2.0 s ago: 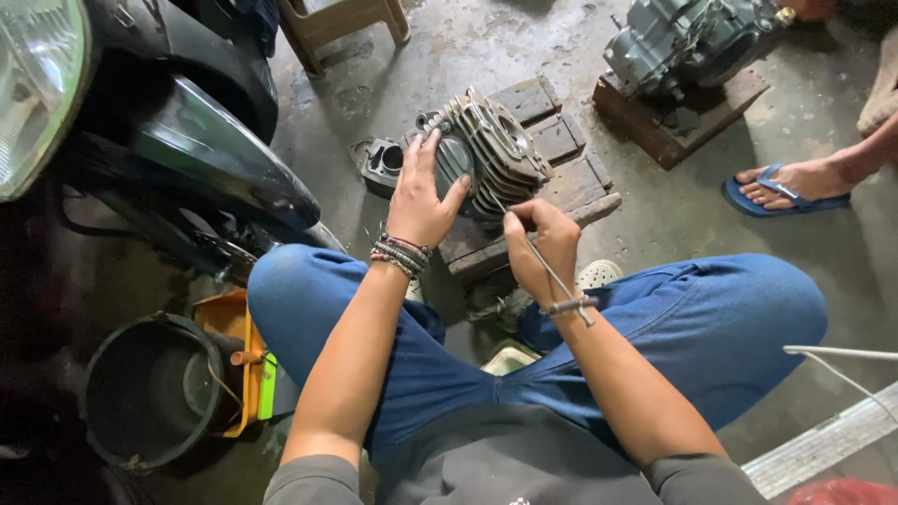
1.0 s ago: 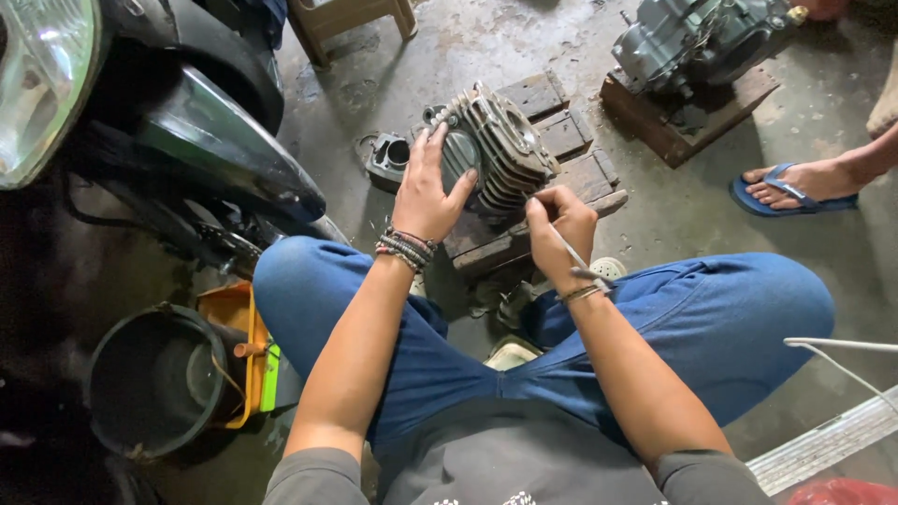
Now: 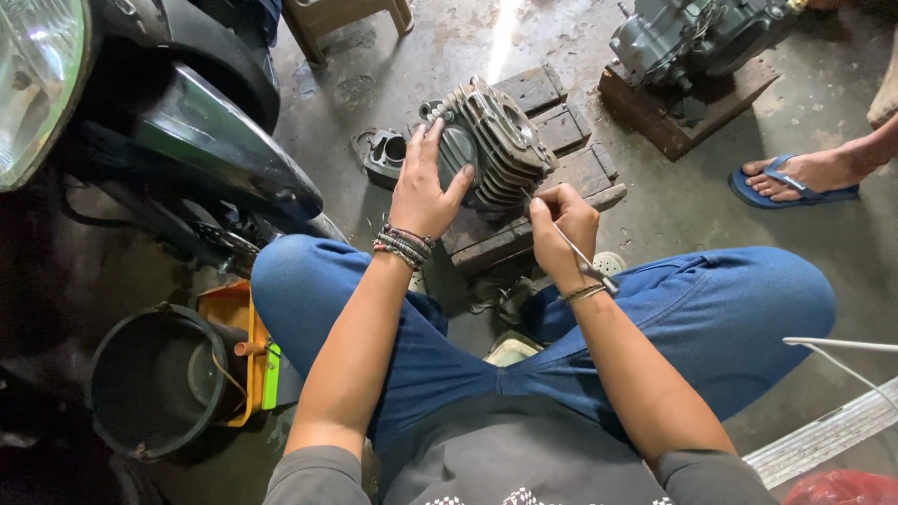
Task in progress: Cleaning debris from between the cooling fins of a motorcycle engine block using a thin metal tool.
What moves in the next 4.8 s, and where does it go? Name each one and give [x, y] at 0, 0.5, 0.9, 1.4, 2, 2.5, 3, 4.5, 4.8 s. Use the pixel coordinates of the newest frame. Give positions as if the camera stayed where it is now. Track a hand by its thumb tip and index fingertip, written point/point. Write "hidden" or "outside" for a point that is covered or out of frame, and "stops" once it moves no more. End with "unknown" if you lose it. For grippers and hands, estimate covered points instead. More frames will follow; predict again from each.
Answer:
thin metal T-handle tool: [572, 245] [563, 247] [549, 246] [549, 238] [548, 244] [550, 243] [541, 253] [562, 244] [553, 244]
right hand: [538, 202]/[535, 201] [532, 201]/[529, 202] [518, 202]/[515, 202] [520, 196]/[518, 195] [514, 200]/[512, 199] [521, 197]/[520, 198] [506, 207]/[503, 207] [529, 200]/[523, 198] [523, 199]/[519, 195]

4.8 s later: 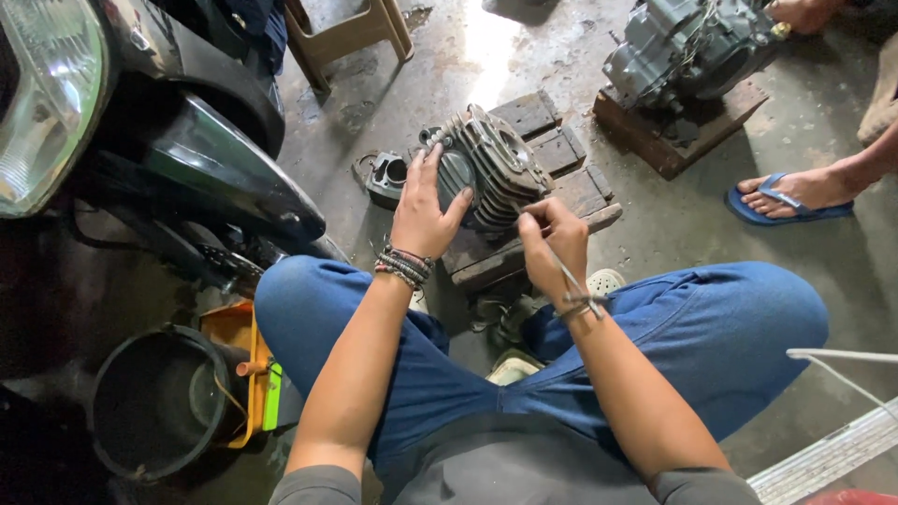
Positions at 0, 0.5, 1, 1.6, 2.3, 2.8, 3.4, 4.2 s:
right hand: [525, 216]/[521, 212] [516, 215]/[514, 211] [516, 213]/[512, 209] [507, 216]/[505, 213] [519, 219]/[516, 216] [529, 215]/[525, 212] [511, 211]/[509, 207] [519, 218]/[516, 215]

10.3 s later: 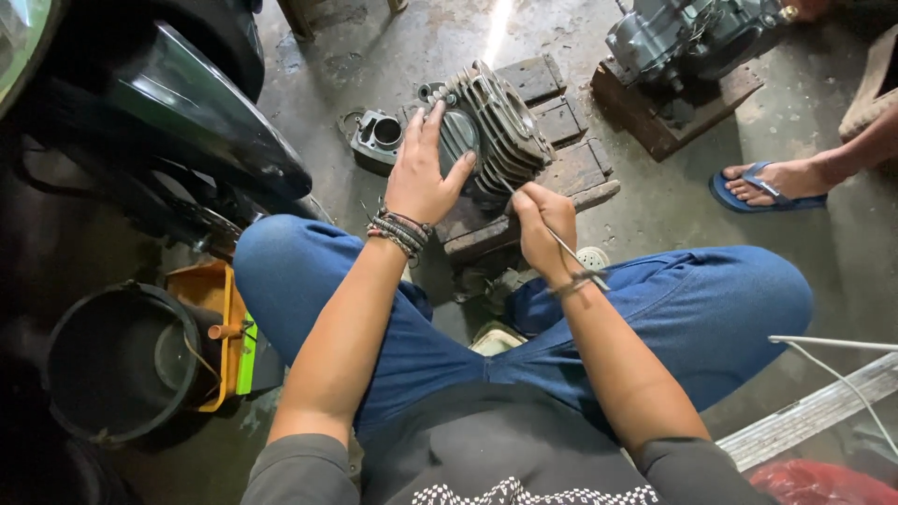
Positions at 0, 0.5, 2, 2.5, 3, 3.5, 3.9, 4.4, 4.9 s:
thin metal T-handle tool: [554, 236] [550, 243] [533, 239] [536, 235] [538, 239] [522, 238] [542, 238] [546, 246] [557, 249]
right hand: [519, 193]/[511, 215] [515, 192]/[506, 215] [502, 187]/[498, 202] [512, 188]/[504, 205] [513, 187]/[506, 206] [500, 192]/[497, 211] [512, 190]/[503, 213] [518, 201]/[511, 224] [534, 213]/[527, 236]

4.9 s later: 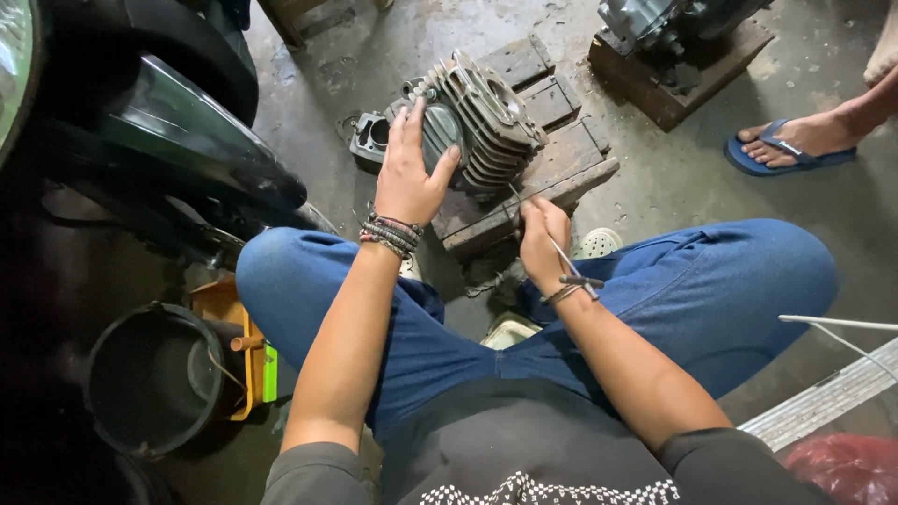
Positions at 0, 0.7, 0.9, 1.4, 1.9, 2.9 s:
thin metal T-handle tool: [553, 241] [546, 243] [548, 241] [556, 235] [546, 239] [533, 250]
right hand: [525, 207]/[521, 231] [516, 203]/[512, 225] [513, 204]/[508, 228] [523, 199]/[521, 224] [507, 200]/[507, 224] [497, 206]/[500, 230]

